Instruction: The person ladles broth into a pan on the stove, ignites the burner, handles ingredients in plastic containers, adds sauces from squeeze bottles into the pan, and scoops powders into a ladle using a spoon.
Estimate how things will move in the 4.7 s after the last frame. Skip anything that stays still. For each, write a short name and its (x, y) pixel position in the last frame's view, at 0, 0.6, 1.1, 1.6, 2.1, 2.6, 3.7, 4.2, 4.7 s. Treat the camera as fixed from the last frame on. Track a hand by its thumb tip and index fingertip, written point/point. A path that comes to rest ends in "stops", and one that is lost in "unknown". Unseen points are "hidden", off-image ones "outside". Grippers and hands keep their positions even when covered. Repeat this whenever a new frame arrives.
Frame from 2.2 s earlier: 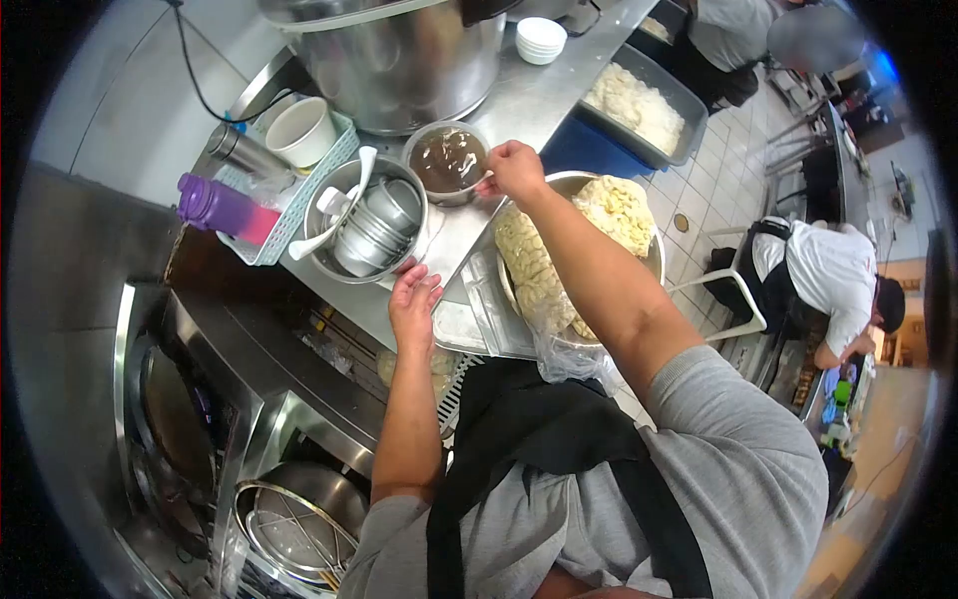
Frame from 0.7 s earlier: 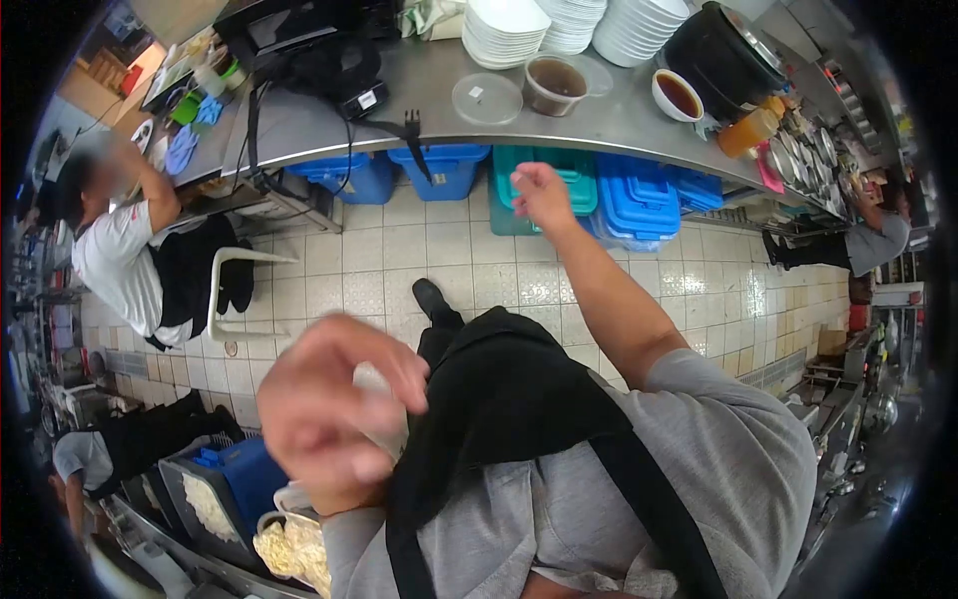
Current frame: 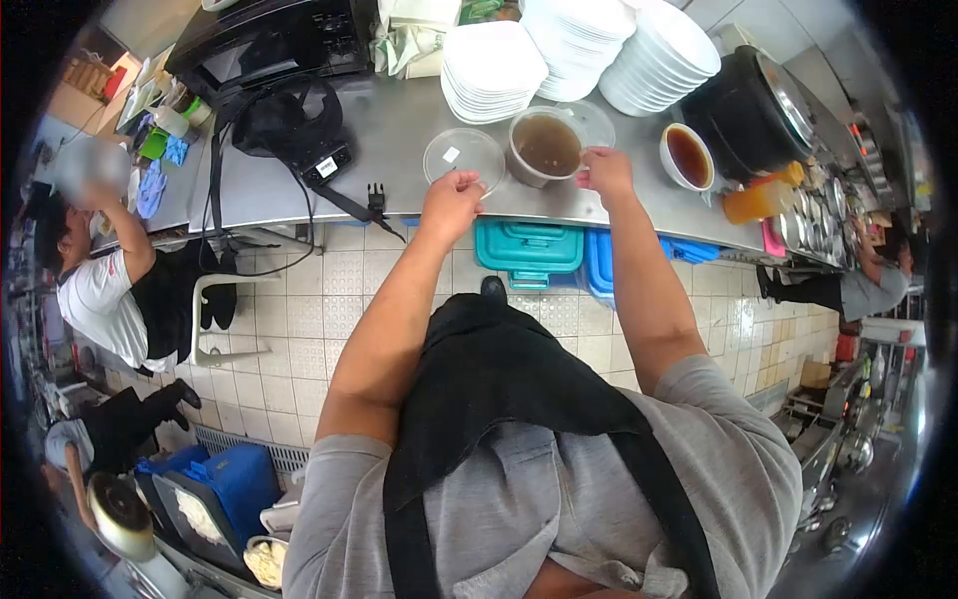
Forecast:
clear plastic tub of broth with meat: (543, 147) (538, 153) (480, 152) (457, 152) (455, 159) (448, 192) (288, 521) (273, 592) outside
clear round plastic lid: (463, 162) (507, 131) (507, 131) (507, 131) (492, 148) (472, 191) (296, 585) outside outside
left hand: (485, 187)/(481, 182) (521, 170)/(515, 172) (471, 184)/(467, 184) (450, 178)/(444, 193) (447, 183)/(428, 203) (434, 222)/(413, 221) (310, 554)/(301, 537) outside outside
right hand: (583, 150)/(583, 152) (580, 150)/(574, 153) (524, 135)/(519, 140) (494, 130)/(492, 133) (495, 143)/(493, 144) (488, 181)/(490, 172) (277, 513)/(272, 506) (251, 582)/(247, 578) outside

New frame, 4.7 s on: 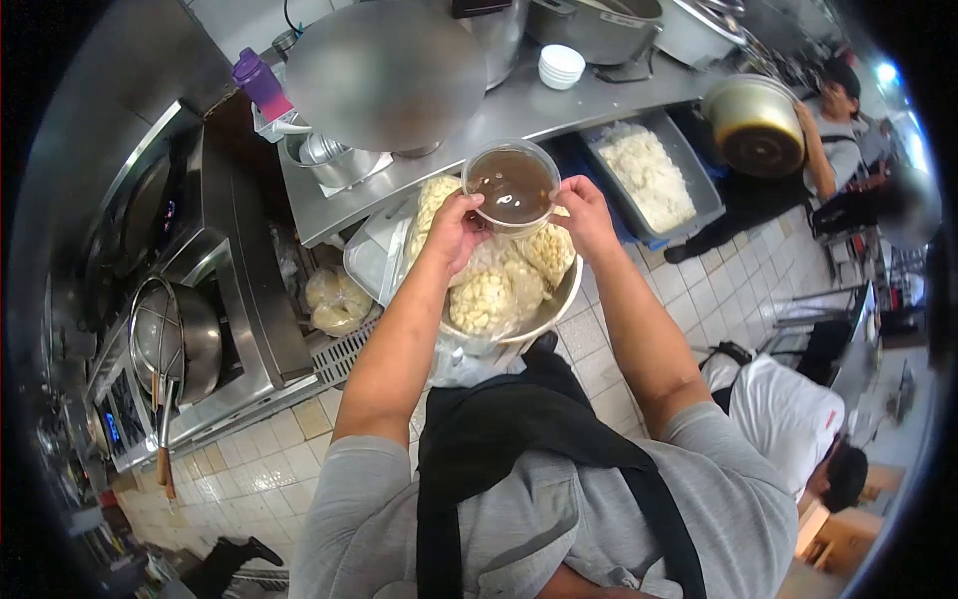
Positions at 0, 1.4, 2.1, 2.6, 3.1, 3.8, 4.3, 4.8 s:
clear plastic tub of broth with meat: (510, 186) (490, 114) stops
clear round plastic lid: (510, 202) (495, 135) stops
left hand: (475, 195)/(484, 190) (489, 148)/(463, 155) (475, 195)/(457, 190) (468, 217)/(449, 205) (447, 233)/(431, 219) (370, 412)/(352, 399) (454, 581)/(452, 581) outside
right hand: (554, 192)/(559, 191) (487, 114)/(476, 109) (487, 90)/(486, 87) (502, 75)/(499, 74) (500, 80)/(498, 81) (472, 174)/(470, 167) (410, 266)/(403, 258) (457, 495)/(452, 486)

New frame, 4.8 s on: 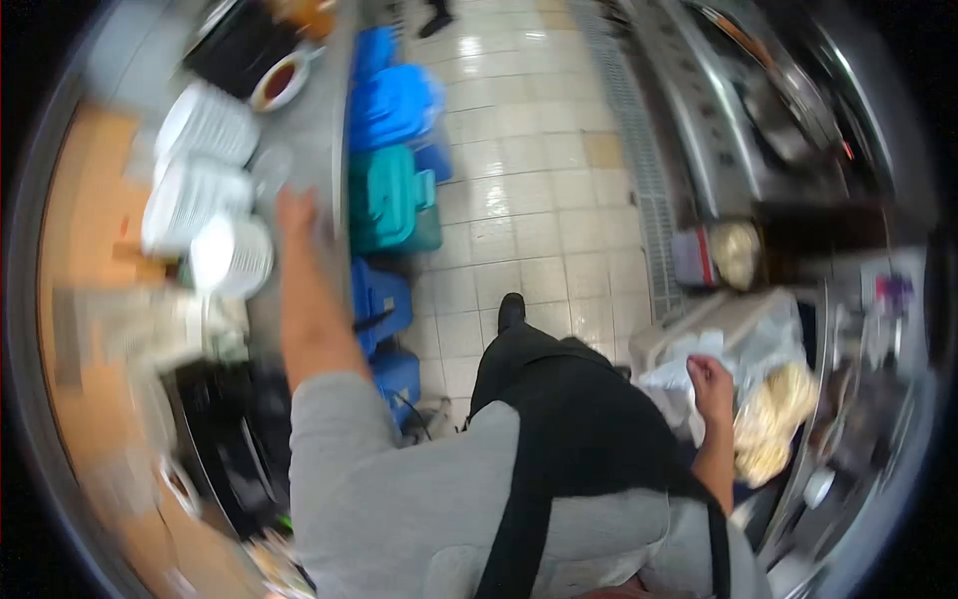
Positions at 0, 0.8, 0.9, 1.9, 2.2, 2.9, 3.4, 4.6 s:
clear round plastic lid: (272, 171) (285, 178) (322, 191) (811, 426) (826, 429) (832, 408) (834, 404) (840, 389)
left hand: (312, 189)/(284, 187) (323, 180)/(288, 178) (337, 196)/(313, 189) (781, 411)/(794, 410) (822, 390)/(838, 382) (840, 392)/(844, 384) (842, 394)/(845, 387) (834, 391)/(840, 370)
right hand: (694, 364)/(695, 358) (675, 384)/(678, 380) (674, 381)/(676, 377) (797, 437)/(792, 427) (811, 448)/(806, 443) (817, 419)/(814, 415) (820, 410)/(818, 407) (815, 435)/(811, 435)

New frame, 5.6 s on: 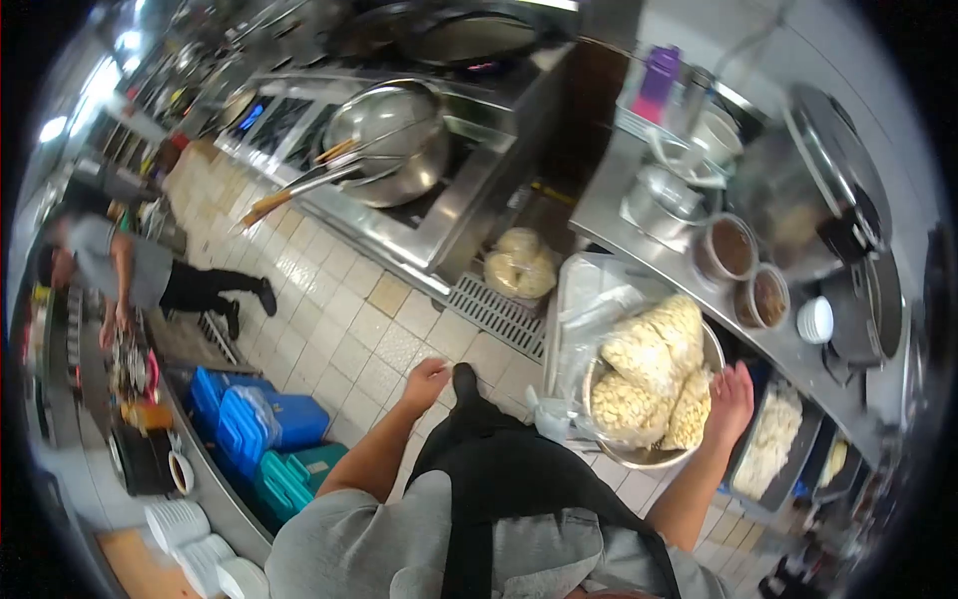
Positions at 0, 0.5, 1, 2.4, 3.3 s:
left hand: (449, 375)/(447, 369) (321, 402)/(320, 403) (304, 403)/(304, 407) (211, 268)/(213, 272) (189, 213)/(192, 212)
right hand: (737, 372)/(737, 362) (446, 248)/(447, 255) (263, 81)/(270, 81) (193, 134)/(196, 136) (220, 62)/(221, 64)

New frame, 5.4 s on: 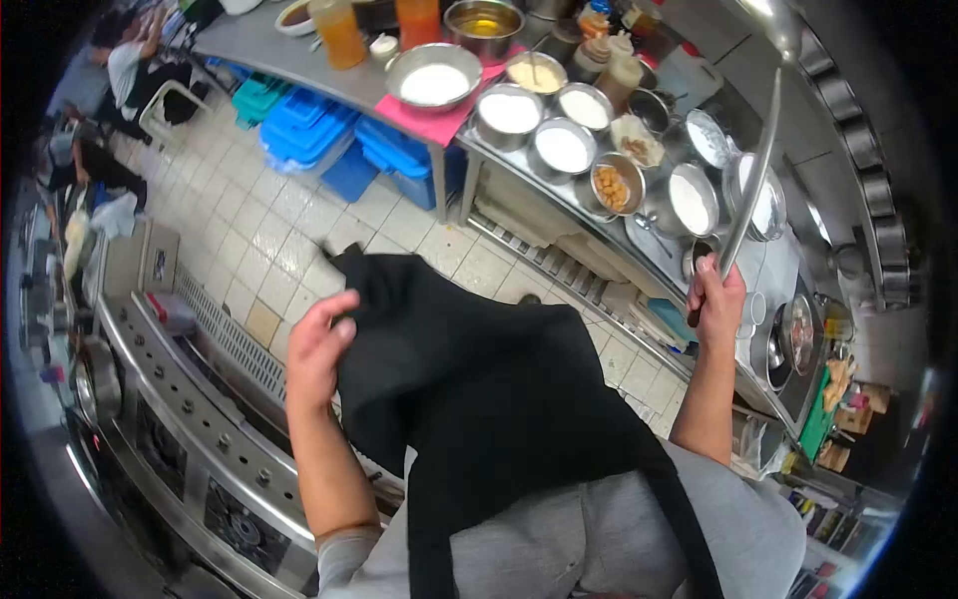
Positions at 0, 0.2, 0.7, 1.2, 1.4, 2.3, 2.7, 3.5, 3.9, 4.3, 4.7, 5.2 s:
long steel ladle with wooden grip: (760, 165) (787, 142) (765, 101) (719, 60) (644, 59) outside outside outside outside outside outside outside
squeeze bottle of dark sauce: hidden (571, 33) (570, 35) outside (466, 24) outside outside outside outside outside outside outside
left hand: (348, 338)/(342, 302) (375, 270)/(354, 255) (567, 53)/(561, 18) (577, 2)/outside (493, 41)/outside outside outside outside outside outside outside outside
right hand: (701, 259)/(704, 265) (727, 244)/(729, 248) (725, 224)/(729, 228) (713, 193)/(712, 176) (684, 194)/(668, 166) (450, 587)/(434, 577) outside outside outside outside outside outside

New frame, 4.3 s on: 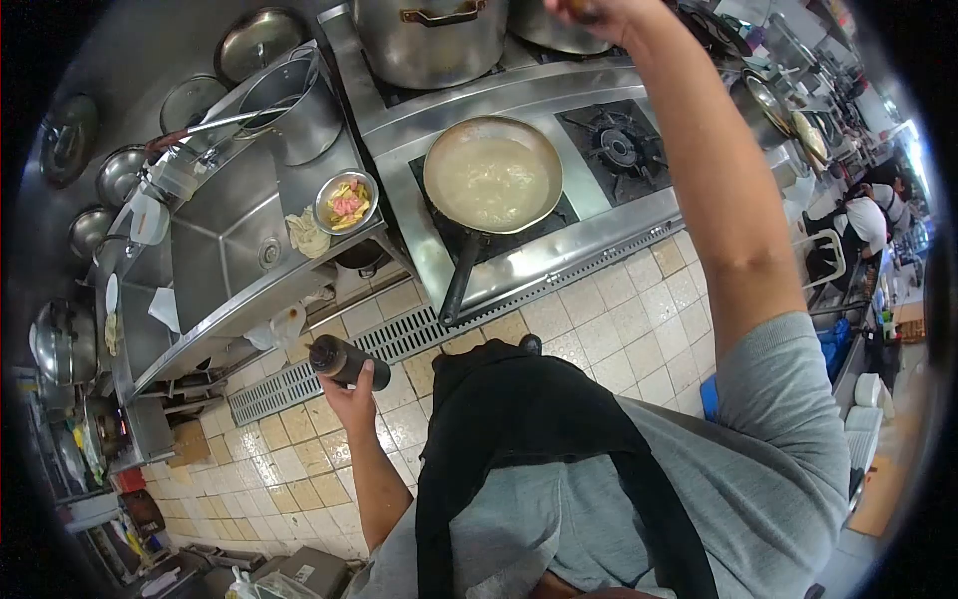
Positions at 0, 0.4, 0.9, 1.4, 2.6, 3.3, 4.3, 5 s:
long steel ladle with wooden grip: (576, 7) (603, 111) (569, 236) (564, 237) (540, 243) (596, 178) (584, 216) (548, 233)
squeeze bottle of dark sauce: (349, 364) (373, 289) (438, 235) (421, 251) (423, 270) (424, 270) (434, 229) (410, 271)
left hand: (365, 364)/(333, 351) (396, 295)/(364, 274) (452, 256)/(423, 231) (435, 266)/(407, 241) (445, 285)/(418, 259) (442, 285)/(421, 261) (452, 245)/(427, 229) (425, 278)/(408, 259)
right hand: outside (638, 196)/(632, 149) (606, 309)/(593, 281) (600, 298)/(586, 276) (579, 283)/(569, 274) (617, 275)/(621, 233) (603, 302)/(606, 264) (546, 315)/(560, 282)

